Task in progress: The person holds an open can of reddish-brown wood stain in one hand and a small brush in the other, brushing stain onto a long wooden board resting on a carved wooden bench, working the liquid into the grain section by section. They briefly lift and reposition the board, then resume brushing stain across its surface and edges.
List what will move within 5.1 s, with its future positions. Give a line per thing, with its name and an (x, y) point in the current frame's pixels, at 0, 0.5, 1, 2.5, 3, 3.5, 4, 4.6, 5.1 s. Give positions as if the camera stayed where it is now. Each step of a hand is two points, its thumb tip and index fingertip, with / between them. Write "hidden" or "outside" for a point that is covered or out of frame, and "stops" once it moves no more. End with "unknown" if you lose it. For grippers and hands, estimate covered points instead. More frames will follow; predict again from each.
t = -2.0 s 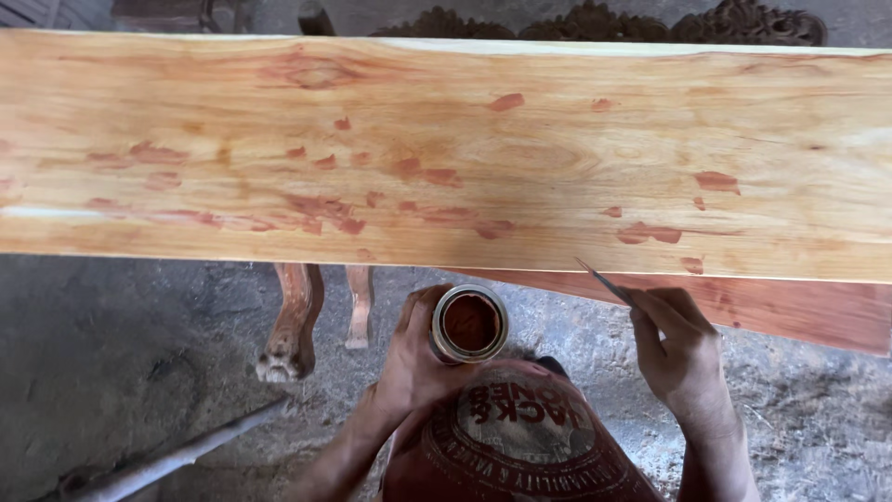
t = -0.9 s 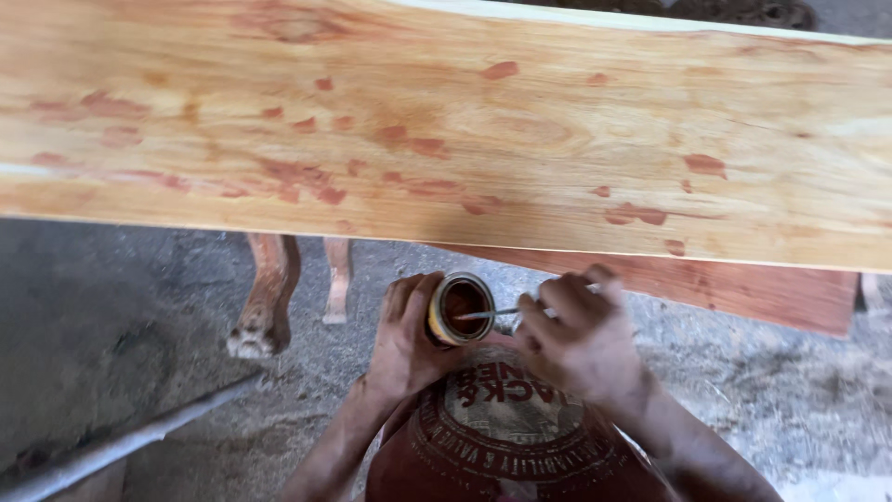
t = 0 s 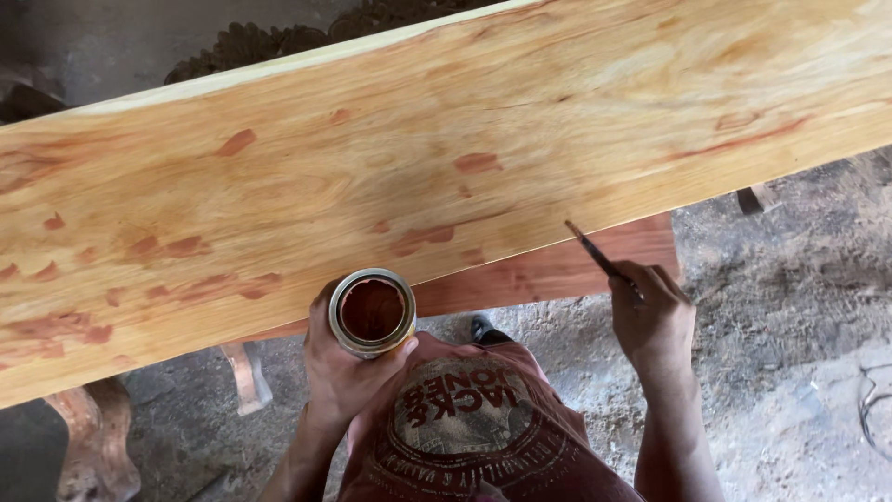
open metal can of wood stain: (374, 314) (476, 265) (534, 236) (517, 265) (630, 232) (774, 190) (742, 161) (725, 163) (722, 156)
small thin applicator tool: (599, 258) (653, 195) (645, 181) (585, 210) (745, 187) (848, 188) (845, 165) (820, 173) (805, 165)
left hand: (413, 339)/(366, 284) (515, 288)/(452, 235) (565, 262)/(511, 203) (539, 298)/(508, 225) (646, 265)/(620, 192) (756, 223)/(781, 148) (757, 190)/(730, 126) (736, 193)/(718, 130) (737, 186)/(710, 124)
right hand: (618, 277)/(618, 265) (678, 201)/(669, 196) (663, 189)/(655, 180) (615, 222)/(590, 212) (781, 219)/(750, 202) (865, 184)/(863, 183) (873, 182)/(855, 166) (841, 182)/(826, 178) (827, 176)/(813, 165)

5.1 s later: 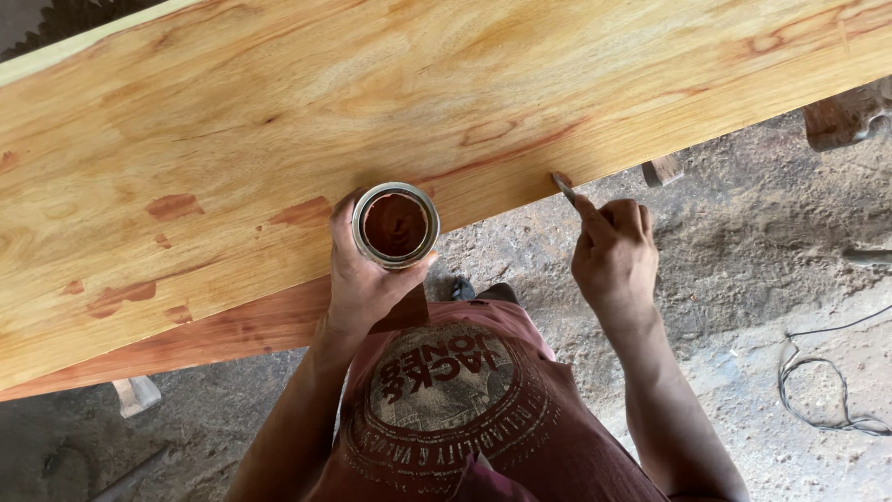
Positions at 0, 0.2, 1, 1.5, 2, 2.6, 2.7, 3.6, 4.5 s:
open metal can of wood stain: (396, 224) (393, 224) (392, 206) (394, 208) (398, 215) (400, 217) stops
small thin applicator tool: (574, 199) (579, 196) (578, 140) (555, 165) (598, 132) (641, 113) (590, 131) (553, 153) (540, 150)
right hand: (597, 214)/(582, 200) (595, 214)/(579, 194) (590, 158)/(568, 136) (592, 165)/(564, 155) (614, 144)/(587, 129) (640, 118)/(625, 115) (605, 130)/(594, 123) (580, 149)/(562, 141) (573, 149)/(543, 131)

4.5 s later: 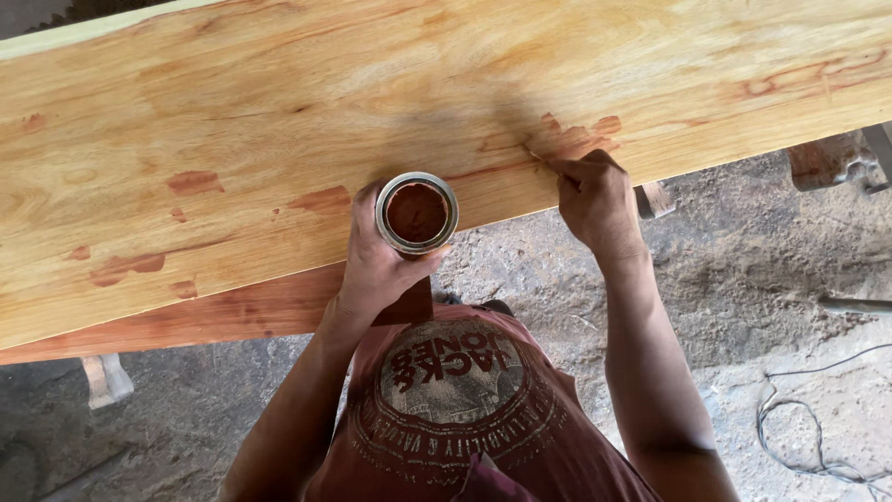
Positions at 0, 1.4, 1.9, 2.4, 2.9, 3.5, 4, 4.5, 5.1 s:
open metal can of wood stain: (417, 213) (382, 240) (346, 257) (345, 252) (348, 253) (353, 250) (384, 243) (374, 222) (553, 220)
small thin applicator tool: (549, 163) (541, 207) (518, 190) (509, 95) (521, 83) (422, 154) (412, 247) (643, 218) (729, 191)
left hand: (446, 248)/(389, 183) (414, 270)/(351, 204) (371, 284)/(312, 218) (368, 281)/(313, 206) (370, 289)/(317, 208) (374, 286)/(328, 205) (391, 282)/(360, 194) (413, 257)/(362, 187) (583, 256)/(533, 180)
right hand: (580, 164)/(553, 145) (559, 222)/(548, 206) (523, 213)/(509, 199) (525, 107)/(518, 101) (531, 94)/(518, 73) (452, 164)/(437, 165) (422, 242)/(427, 247) (661, 234)/(655, 225) (735, 213)/(733, 192)

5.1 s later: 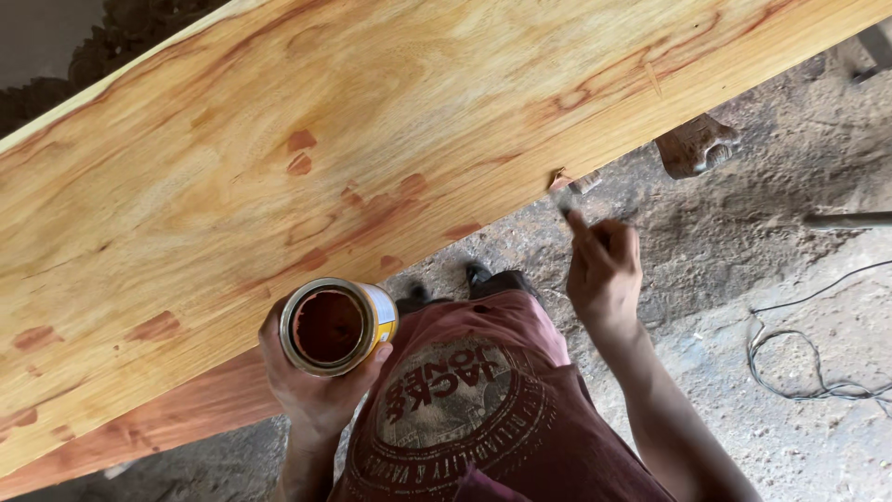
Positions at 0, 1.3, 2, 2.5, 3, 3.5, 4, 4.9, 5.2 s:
open metal can of wood stain: (336, 325) (410, 194) (526, 123) (531, 119) (529, 122) (528, 120) (526, 119) (412, 13) (412, 14)
small thin applicator tool: (570, 209) (717, 99) (775, 56) (706, 47) (724, 57) (692, 51) (698, 58) outside outside
left hand: (388, 344)/(296, 298) (451, 223)/(373, 157) (557, 147)/(495, 80) (564, 141)/(499, 77) (562, 146)/(499, 81) (561, 142)/(497, 77) (559, 140)/(496, 78) (456, 15)/outside (462, 26)/outside
right hand: (582, 230)/(573, 211) (735, 118)/(727, 102) (799, 73)/(779, 62) (737, 64)/(720, 46) (743, 70)/(719, 61) (728, 64)/(704, 54) (729, 75)/(706, 62) outside outside

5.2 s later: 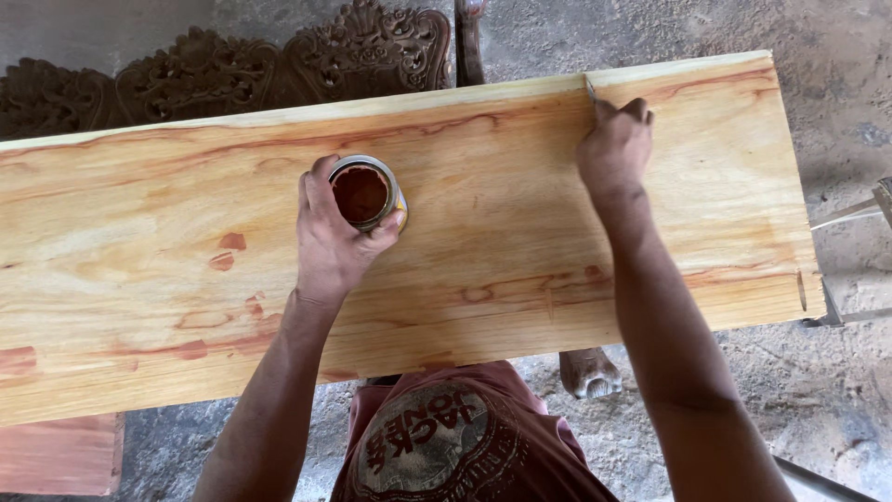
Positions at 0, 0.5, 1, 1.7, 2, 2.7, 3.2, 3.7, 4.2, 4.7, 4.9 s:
open metal can of wood stain: (365, 195) (364, 195) (365, 199) (444, 232) (473, 231) (469, 223) (467, 231) stops
small thin applicator tool: (596, 102) (575, 120) (721, 97) (638, 229) (684, 164) (662, 183) (739, 326) (745, 298) (697, 297) (746, 324) (698, 320)
left hand: (406, 218)/(332, 159) (405, 216)/(331, 161) (400, 219)/(335, 163) (467, 258)/(426, 191) (493, 257)/(458, 186) (495, 255)/(455, 182) (493, 259)/(454, 191) (488, 262)/(460, 193) stops
right hand: (602, 117)/(593, 101) (579, 117)/(550, 100) (699, 93)/(682, 76) (672, 233)/(658, 221) (696, 179)/(688, 160) (666, 199)/(662, 197) (750, 349)/(749, 329) (752, 318)/(743, 293) (729, 319)/(705, 292) (746, 341)/(729, 319) (730, 343)/(705, 318)

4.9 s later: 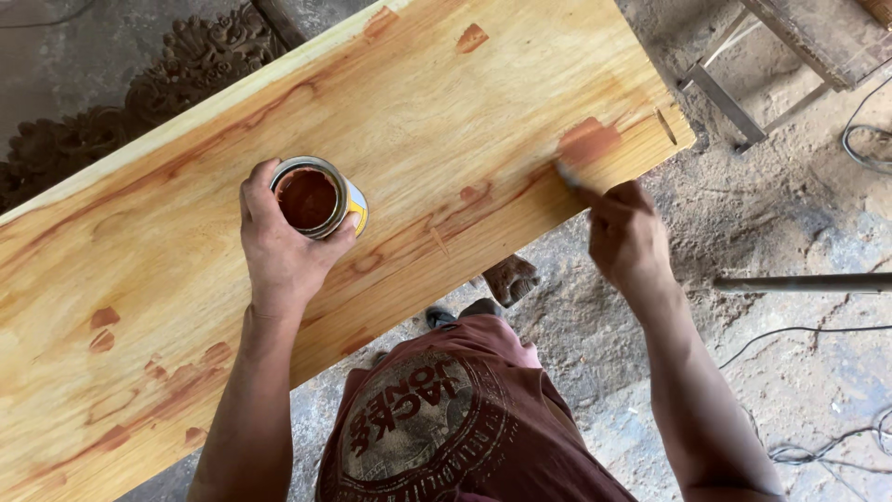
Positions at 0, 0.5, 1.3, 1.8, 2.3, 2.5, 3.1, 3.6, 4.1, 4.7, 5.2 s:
open metal can of wood stain: (315, 199) (315, 199) (316, 200) (316, 199) (315, 199) (316, 197) (337, 201) (368, 216) (307, 209) stops
small thin applicator tool: (583, 187) (623, 128) (613, 145) (658, 141) (646, 136) (620, 107) (506, 198) (434, 212) (563, 186) (560, 175) (528, 236)
left hand: (352, 218)/(277, 163) (355, 217)/(276, 160) (355, 220)/(279, 161) (355, 218)/(279, 159) (353, 221)/(280, 161) (355, 216)/(279, 158) (379, 224)/(305, 169) (395, 236)/(331, 182) (351, 233)/(269, 182) stops
right hand: (617, 195)/(588, 182) (635, 142)/(622, 135) (646, 155)/(626, 149) (667, 163)/(650, 151) (658, 137)/(637, 129) (640, 111)/(645, 131) (532, 205)/(512, 189) (471, 214)/(464, 218) (590, 204)/(576, 189) (576, 200)/(558, 188) (558, 242)/(547, 231)

